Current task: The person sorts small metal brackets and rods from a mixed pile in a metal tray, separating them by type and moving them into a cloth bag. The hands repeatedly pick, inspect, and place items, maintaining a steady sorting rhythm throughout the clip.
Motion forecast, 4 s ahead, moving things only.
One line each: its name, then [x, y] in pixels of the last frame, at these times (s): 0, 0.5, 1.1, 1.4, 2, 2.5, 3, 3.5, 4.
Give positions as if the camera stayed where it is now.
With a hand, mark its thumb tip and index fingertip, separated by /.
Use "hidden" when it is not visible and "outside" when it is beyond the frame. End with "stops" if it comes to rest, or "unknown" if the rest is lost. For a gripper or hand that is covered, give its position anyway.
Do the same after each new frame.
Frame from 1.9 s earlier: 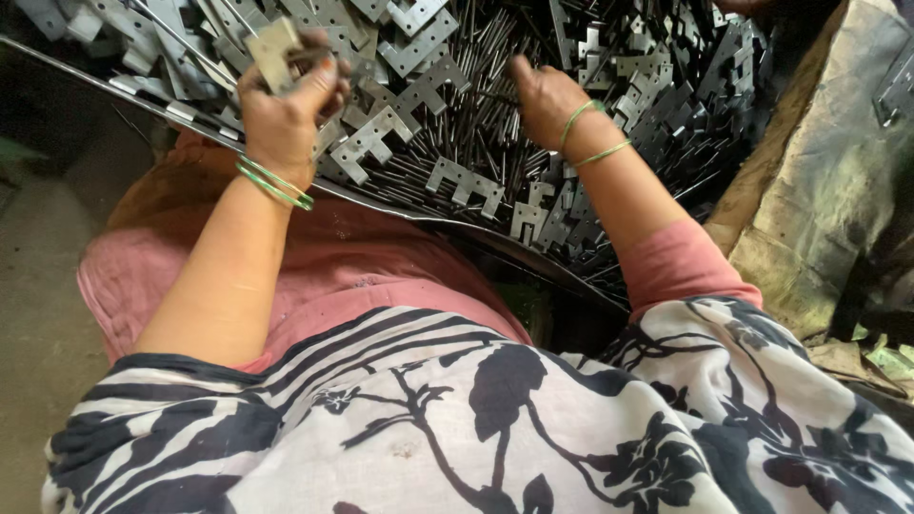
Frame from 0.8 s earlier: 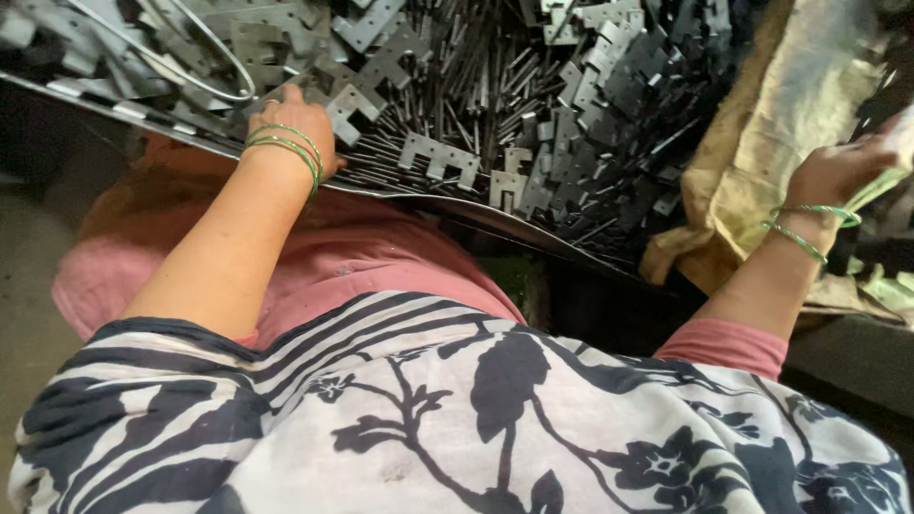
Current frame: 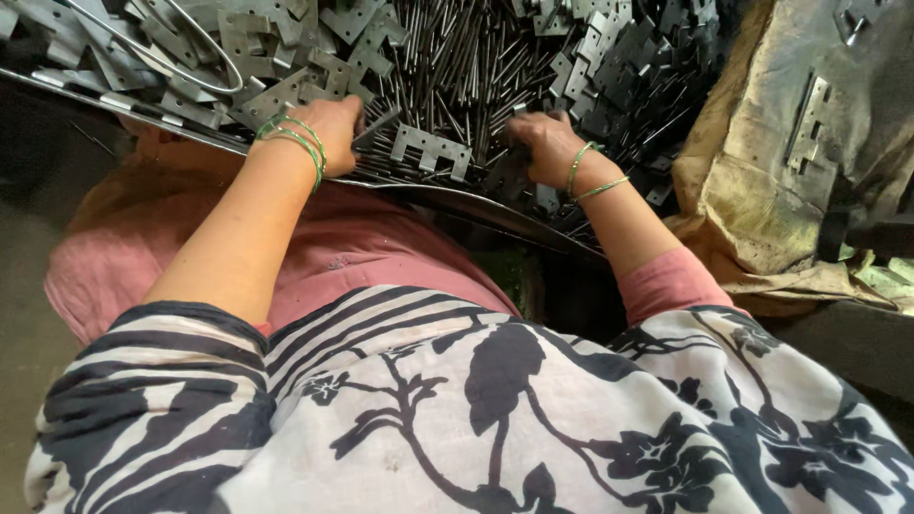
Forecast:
E-shaped steel hinge plate: [508, 168] [455, 64] stops
notched steel hinge plate: [374, 130] [354, 102] [178, 29] [215, 68] [297, 84] [289, 85] [300, 95] [473, 70] [816, 108]
notched steel hinge plate: hidden [419, 101] [397, 99] stops
notched steel hinge plate: [430, 148] [430, 148] [430, 148] [430, 148] [430, 148] [430, 148] [430, 148] [430, 148] [452, 162]
dark steel hinge plate: hidden hidden hidden hidden hidden [516, 45] [453, 0] [464, 40] [813, 102]
left hand: [350, 156]/[345, 117] [341, 103]/[337, 78] outside/[140, 1] [153, 17]/[165, 29] [292, 104]/[290, 37] [290, 109]/[279, 60] [285, 36]/[318, 47] [450, 97]/[451, 87] [431, 147]/[438, 130]
right hand: [531, 167]/[513, 137] [507, 139]/[502, 90] [546, 136]/[543, 109] [582, 73]/[584, 64] [563, 94]/[568, 86] [535, 59]/[503, 31] [454, 24]/[456, 22] [511, 89]/[514, 36] [807, 140]/[834, 104]

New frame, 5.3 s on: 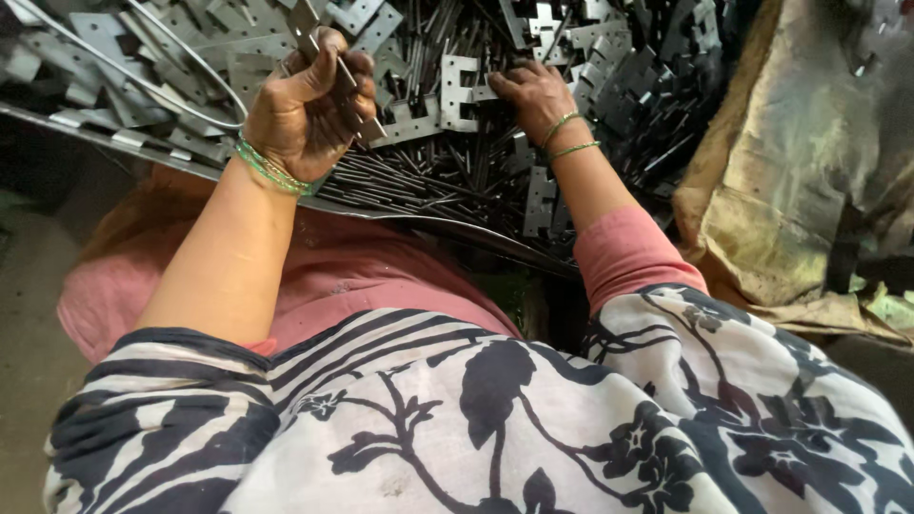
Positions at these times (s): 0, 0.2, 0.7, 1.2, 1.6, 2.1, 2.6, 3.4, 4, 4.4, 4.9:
notched steel hinge plate: [407, 126] [407, 126] [407, 126] [407, 126] [427, 119] [397, 120] [289, 97] [668, 54] [820, 144] stops
notched steel hinge plate: [336, 71] [288, 81] [427, 123] [832, 136] [825, 169] hidden hidden hidden hidden hidden hidden
left hand: [324, 42]/[338, 44] [282, 59]/[307, 15] [430, 77]/[450, 101] [386, 141]/[396, 103] [394, 148]/[403, 112] [383, 107]/[387, 96] [299, 61]/[319, 32] [436, 137]/[410, 94] [311, 145]/[310, 102] [310, 139]/[311, 122] [315, 123]/[335, 98]
right hand: [523, 85]/[492, 64] [524, 90]/[494, 66] [435, 130]/[423, 88] [832, 167]/[848, 150] [537, 177]/[574, 171] [586, 76]/[606, 38] [519, 94]/[495, 67] [673, 90]/[651, 94] [631, 102]/[630, 90] [544, 157]/[522, 127] [574, 47]/[573, 16]

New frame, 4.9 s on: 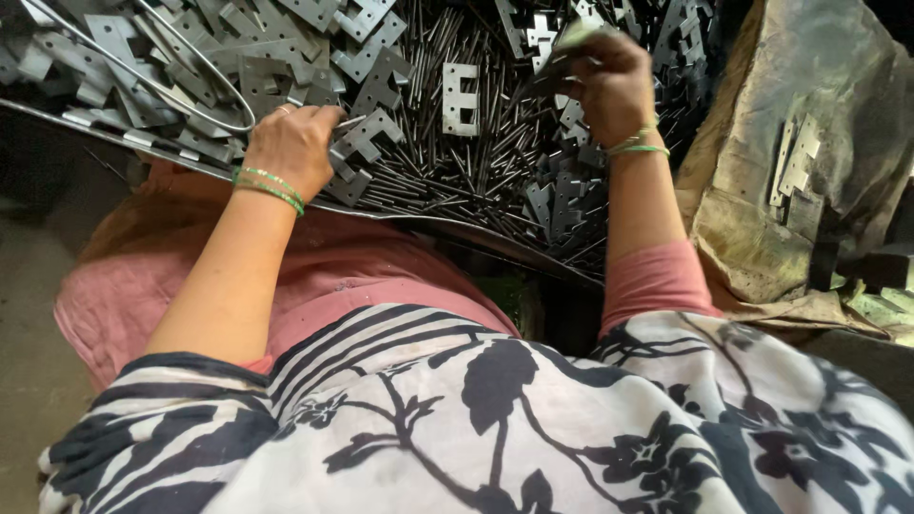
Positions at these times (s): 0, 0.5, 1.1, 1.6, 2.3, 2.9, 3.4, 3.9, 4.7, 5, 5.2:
notched steel hinge plate: [328, 120] [338, 108] [213, 75] [394, 165] [773, 153] [791, 172] [791, 172] [791, 172] hidden hidden hidden
dark steel hinge plate: hidden hidden [516, 124] [405, 179] [775, 158] [797, 175] [797, 175] [797, 175] hidden hidden hidden
left hand: [316, 137]/[336, 113] [321, 127]/[324, 115] [269, 119]/[242, 41] [399, 120]/[415, 133] [314, 140]/[295, 89] [317, 145]/[292, 102] [321, 150]/[291, 113] [317, 148]/[285, 113] [308, 154]/[278, 112] [308, 145]/[277, 114] [310, 144]/[281, 113]
right hand: [567, 63]/[565, 35] [550, 73]/[546, 53] [516, 146]/[511, 127] [410, 191]/[398, 141] [757, 176]/[779, 153] [576, 200]/[584, 177] [576, 222]/[576, 222] [590, 208]/[587, 219] [590, 210]/[588, 222] [581, 209]/[581, 227] [579, 211]/[580, 226]

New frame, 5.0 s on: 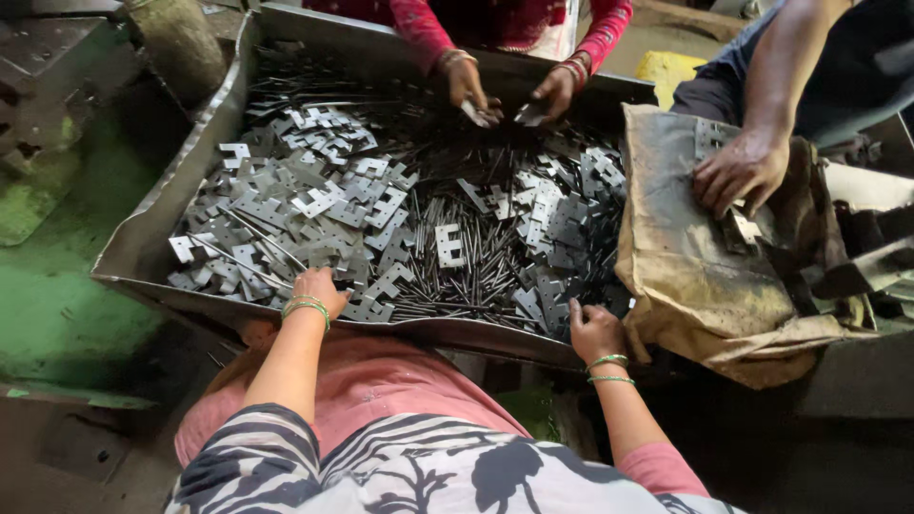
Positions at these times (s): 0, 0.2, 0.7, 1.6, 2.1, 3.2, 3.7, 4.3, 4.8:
dark steel hinge plate: hidden hidden hidden hidden hidden hidden hidden [535, 291] [515, 284]
left hand: [349, 294]/[328, 277] [350, 292]/[330, 276] [349, 285]/[330, 270] [356, 280]/[337, 266] [363, 289]/[342, 270] [345, 276]/[340, 268] [348, 291]/[334, 274] [373, 305]/[366, 284] [383, 300]/[380, 271]
right hand: [572, 302]/[581, 319] [573, 304]/[581, 319] [574, 307]/[583, 316] [577, 304]/[587, 313] [582, 313]/[592, 328] [567, 316]/[581, 320] [551, 316]/[561, 309] [535, 302]/[534, 285] [519, 276]/[508, 276]

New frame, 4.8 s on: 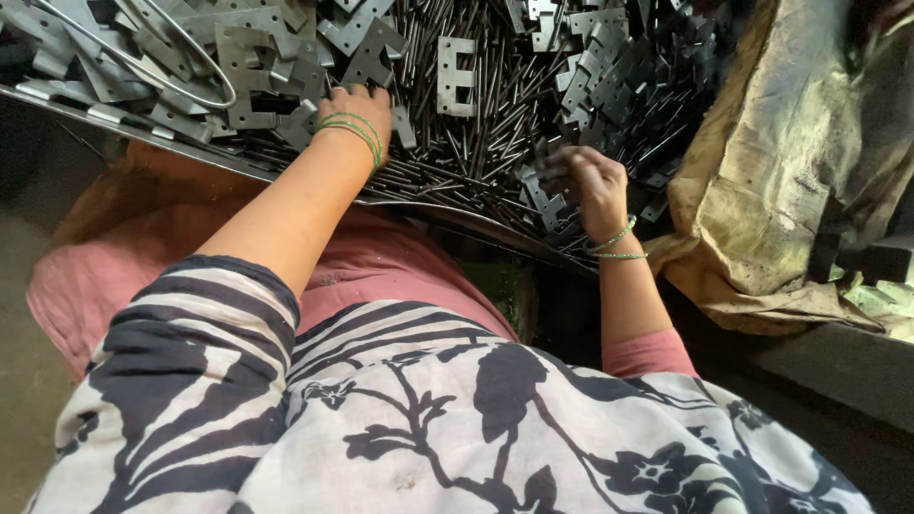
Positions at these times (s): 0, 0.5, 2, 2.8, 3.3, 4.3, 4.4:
notched steel hinge plate: [400, 128] [412, 119] [439, 147] [832, 152] [832, 152] hidden hidden
dark steel hinge plate: [554, 164] [556, 82] [446, 151] [821, 151] [821, 151] hidden hidden
notched steel hinge plate: hidden hidden hidden hidden hidden [440, 144] [422, 117]
dark steel hinge plate: hidden hidden hidden [556, 190] [543, 182] [542, 166] [546, 163]
left hand: [373, 147]/[371, 99] [386, 143]/[387, 120] [419, 79]/[462, 112] [343, 158]/[348, 131] [416, 88]/[437, 70] [403, 158]/[415, 140] [408, 133]/[416, 118]
right hand: [572, 162]/[556, 157] [560, 108]/[569, 75] [458, 153]/[455, 110] [732, 142]/[748, 106] [564, 196]/[537, 171] [553, 172]/[554, 151] [559, 167]/[561, 146]

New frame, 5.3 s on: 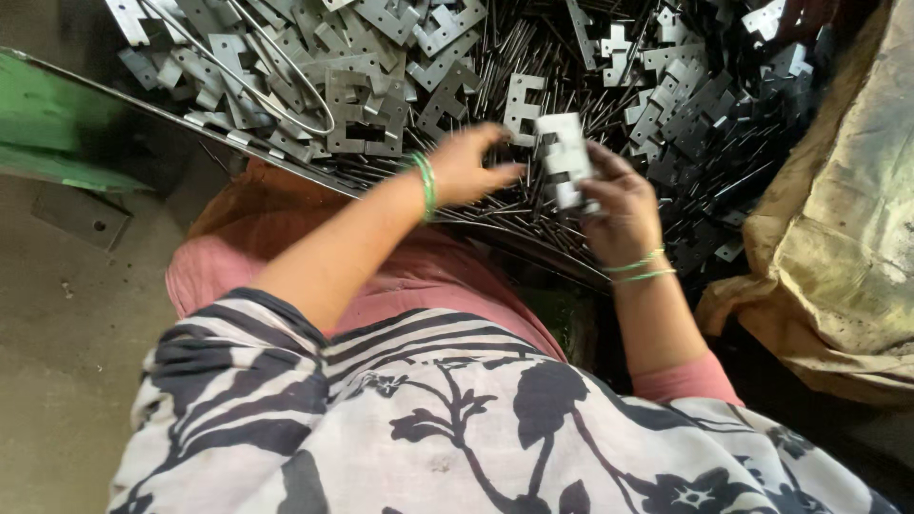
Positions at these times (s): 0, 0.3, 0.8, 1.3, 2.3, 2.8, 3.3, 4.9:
notched steel hinge plate: [566, 154] outside outside outside hidden hidden hidden hidden
dark steel hinge plate: [563, 177] outside outside hidden hidden hidden hidden hidden
notched steel hinge plate: hidden hidden hidden [453, 54] [446, 129] [440, 126] [471, 136] [95, 272]
dark steel hinge plate: hidden hidden hidden hidden [555, 202] [552, 209] [543, 213] [570, 212]
left hand: [520, 174]/[511, 146] [347, 101]/[331, 52] [417, 125]/[425, 126] [439, 66]/[431, 16] [447, 138]/[449, 139] [449, 140]/[450, 140] [454, 155]/[451, 133] [138, 250]/[133, 259]
right hand: [582, 183]/[586, 145] [845, 163]/[881, 128] [687, 142]/[690, 121] [639, 167]/[640, 157] [581, 204]/[572, 166] [582, 216]/[569, 192] [560, 225]/[552, 196] [566, 221]/[571, 193]

